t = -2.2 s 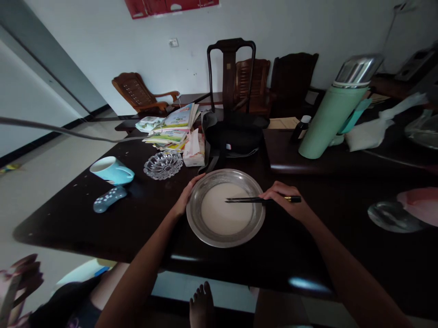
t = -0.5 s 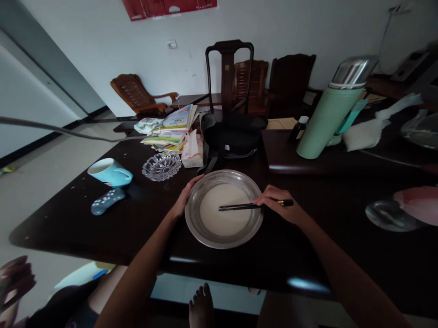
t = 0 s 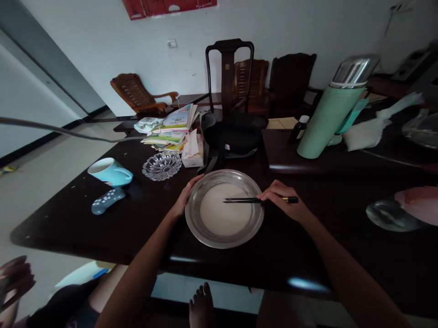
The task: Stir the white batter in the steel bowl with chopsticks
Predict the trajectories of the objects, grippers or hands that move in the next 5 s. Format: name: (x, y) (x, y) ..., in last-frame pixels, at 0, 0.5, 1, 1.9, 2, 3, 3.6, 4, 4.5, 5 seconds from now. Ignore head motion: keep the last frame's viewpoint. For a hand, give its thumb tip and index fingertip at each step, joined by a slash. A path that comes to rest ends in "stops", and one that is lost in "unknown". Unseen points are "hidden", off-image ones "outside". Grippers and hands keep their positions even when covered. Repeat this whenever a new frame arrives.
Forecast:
black chopsticks with gold bands: (261, 200) (268, 203) (258, 207) (241, 192) (246, 182) (254, 180) (244, 184) (244, 186) (249, 182) (255, 181)
right hand: (266, 194)/(261, 202) (271, 189)/(264, 201) (265, 196)/(259, 205) (240, 181)/(245, 175) (242, 173)/(248, 167) (248, 167)/(254, 175) (244, 174)/(247, 181) (244, 177)/(245, 183) (247, 173)/(249, 180) (250, 171)/(252, 180)

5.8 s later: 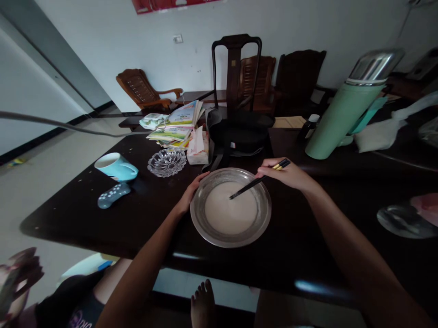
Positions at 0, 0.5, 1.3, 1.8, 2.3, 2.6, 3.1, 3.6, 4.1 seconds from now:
black chopsticks with gold bands: (259, 179) (267, 181) (249, 194) (263, 191) (272, 180) (248, 191) (256, 195) (275, 182) (264, 176)
right hand: (257, 170)/(257, 179) (260, 168)/(261, 179) (247, 185)/(247, 192) (258, 180)/(260, 187) (266, 169)/(268, 178) (246, 184)/(246, 189) (252, 187)/(253, 193) (267, 171)/(270, 181) (261, 166)/(262, 174)

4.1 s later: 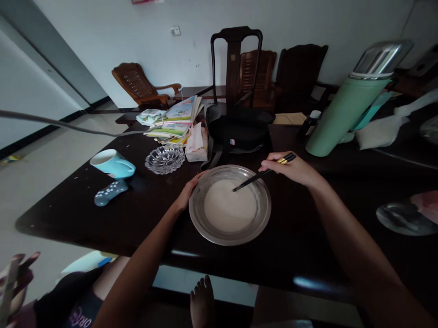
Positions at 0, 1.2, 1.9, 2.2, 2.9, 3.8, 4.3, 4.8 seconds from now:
black chopsticks with gold bands: (264, 173) (253, 179) (262, 175) (254, 191) (251, 188) (273, 202) (269, 205) (268, 205)
right hand: (261, 163)/(262, 172) (251, 171)/(251, 178) (260, 165)/(262, 173) (253, 180)/(254, 188) (251, 180)/(252, 187) (278, 190)/(274, 201) (273, 195)/(269, 204) (274, 194)/(269, 204)

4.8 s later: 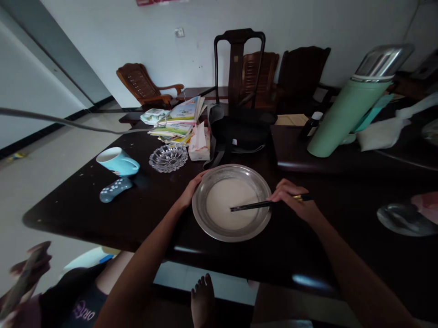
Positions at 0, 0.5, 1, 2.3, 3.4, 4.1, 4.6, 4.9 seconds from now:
black chopsticks with gold bands: (270, 203) (270, 203) (268, 205) (280, 195) (282, 197) (271, 204) (269, 203) (282, 195)
right hand: (277, 193)/(271, 202) (274, 196)/(269, 203) (273, 196)/(268, 205) (284, 186)/(278, 196) (288, 185)/(283, 197) (276, 194)/(272, 204) (274, 195)/(269, 203) (287, 185)/(281, 196)

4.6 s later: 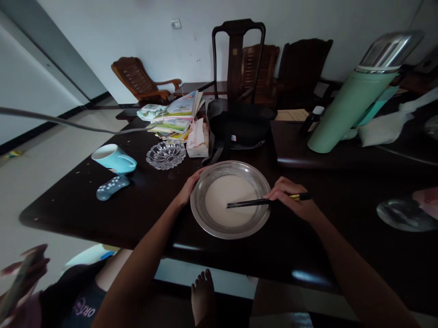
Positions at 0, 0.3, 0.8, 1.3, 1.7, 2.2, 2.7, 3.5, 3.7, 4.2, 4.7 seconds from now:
black chopsticks with gold bands: (268, 200) (281, 192) (280, 193) (276, 193) (262, 197) (262, 198) (261, 199) (278, 195) (265, 201) stops
right hand: (273, 192)/(268, 200) (287, 181)/(280, 192) (285, 182)/(279, 194) (280, 185)/(275, 193) (266, 197)/(261, 199) (267, 197)/(262, 200) (265, 197)/(260, 199) (287, 182)/(279, 195) (270, 194)/(264, 201) stops

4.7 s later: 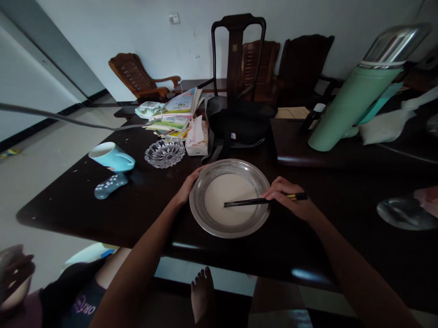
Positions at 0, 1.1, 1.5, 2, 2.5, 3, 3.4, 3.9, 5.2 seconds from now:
black chopsticks with gold bands: (265, 200) (262, 197) (271, 199) (271, 199) (269, 199) (272, 201) (281, 197) (280, 197) (268, 193)
right hand: (270, 194)/(266, 201) (267, 195)/(262, 198) (277, 189)/(271, 199) (276, 189)/(271, 199) (275, 190)/(270, 200) (278, 189)/(272, 201) (288, 183)/(280, 197) (287, 184)/(280, 198) (272, 189)/(267, 194)

